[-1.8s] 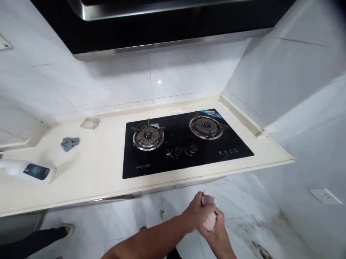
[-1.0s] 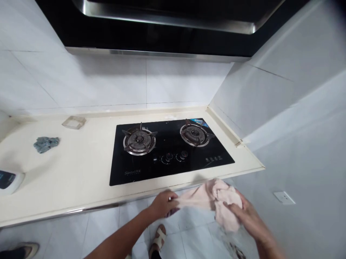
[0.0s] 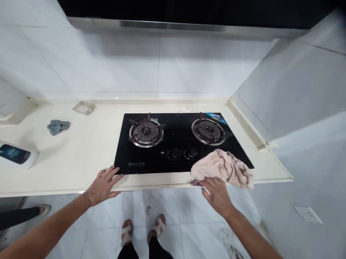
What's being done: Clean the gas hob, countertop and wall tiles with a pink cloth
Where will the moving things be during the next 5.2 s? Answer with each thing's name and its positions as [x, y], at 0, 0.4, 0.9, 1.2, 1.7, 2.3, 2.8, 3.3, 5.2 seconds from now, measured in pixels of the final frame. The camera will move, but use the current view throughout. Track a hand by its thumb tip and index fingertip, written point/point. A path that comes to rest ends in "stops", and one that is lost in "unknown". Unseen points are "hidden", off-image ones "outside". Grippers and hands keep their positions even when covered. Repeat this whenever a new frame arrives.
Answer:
pink cloth: [222, 168] [217, 170] [214, 171] [216, 173] [209, 174] [202, 176] [202, 175] [191, 177] [184, 173]
right hand: [203, 189]/[198, 184] [185, 189]/[180, 185] [176, 189]/[170, 186] [192, 190]/[187, 186] [186, 195]/[180, 195] [162, 191]/[159, 188] [163, 190]/[161, 188] [152, 193]/[149, 191] [180, 176]/[182, 164]

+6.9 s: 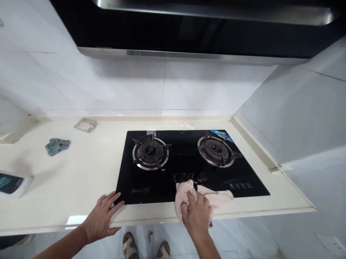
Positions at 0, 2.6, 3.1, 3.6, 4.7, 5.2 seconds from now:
pink cloth: [197, 199] [227, 132] [244, 145] [260, 174] [199, 161] [195, 159]
right hand: [187, 200]/[188, 192] [225, 126]/[227, 126] [237, 145]/[238, 141] [244, 167]/[240, 162] [195, 158]/[191, 157] [184, 158]/[179, 150]

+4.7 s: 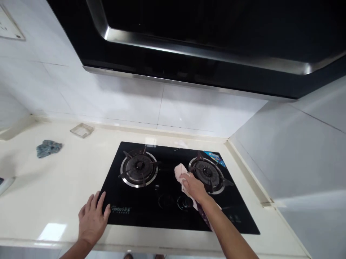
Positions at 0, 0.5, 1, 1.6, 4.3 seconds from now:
pink cloth: [188, 183] [184, 182] [159, 191] [123, 219] [171, 220]
left hand: [106, 205]/[104, 193] [105, 206]/[104, 194] [105, 205]/[103, 194] [103, 207]/[104, 193] [174, 252]/[182, 239]
right hand: [184, 180]/[180, 178] [172, 178]/[169, 169] [149, 208]/[142, 199] [126, 229]/[122, 214] unknown

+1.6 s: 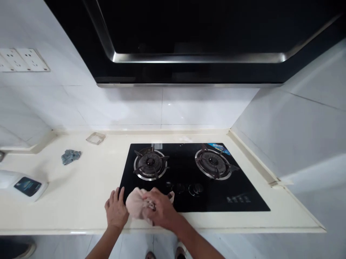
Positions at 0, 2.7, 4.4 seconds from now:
pink cloth: [144, 204] [186, 206] [199, 204]
left hand: [124, 200]/[123, 189] [192, 232]/[197, 220] [196, 217]/[197, 209]

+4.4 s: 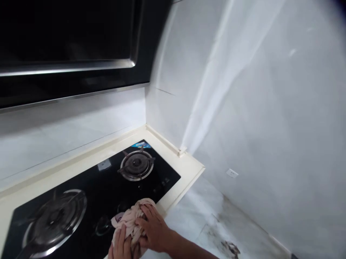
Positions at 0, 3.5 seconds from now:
pink cloth: [132, 224] [140, 143]
left hand: [133, 241]/[132, 231] [171, 179]/[169, 171]
right hand: [139, 240]/[137, 219] [139, 144]/[135, 144]

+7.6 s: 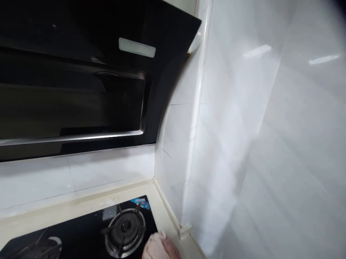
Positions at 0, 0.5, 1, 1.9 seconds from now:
pink cloth: hidden [165, 175] [194, 101] [196, 107]

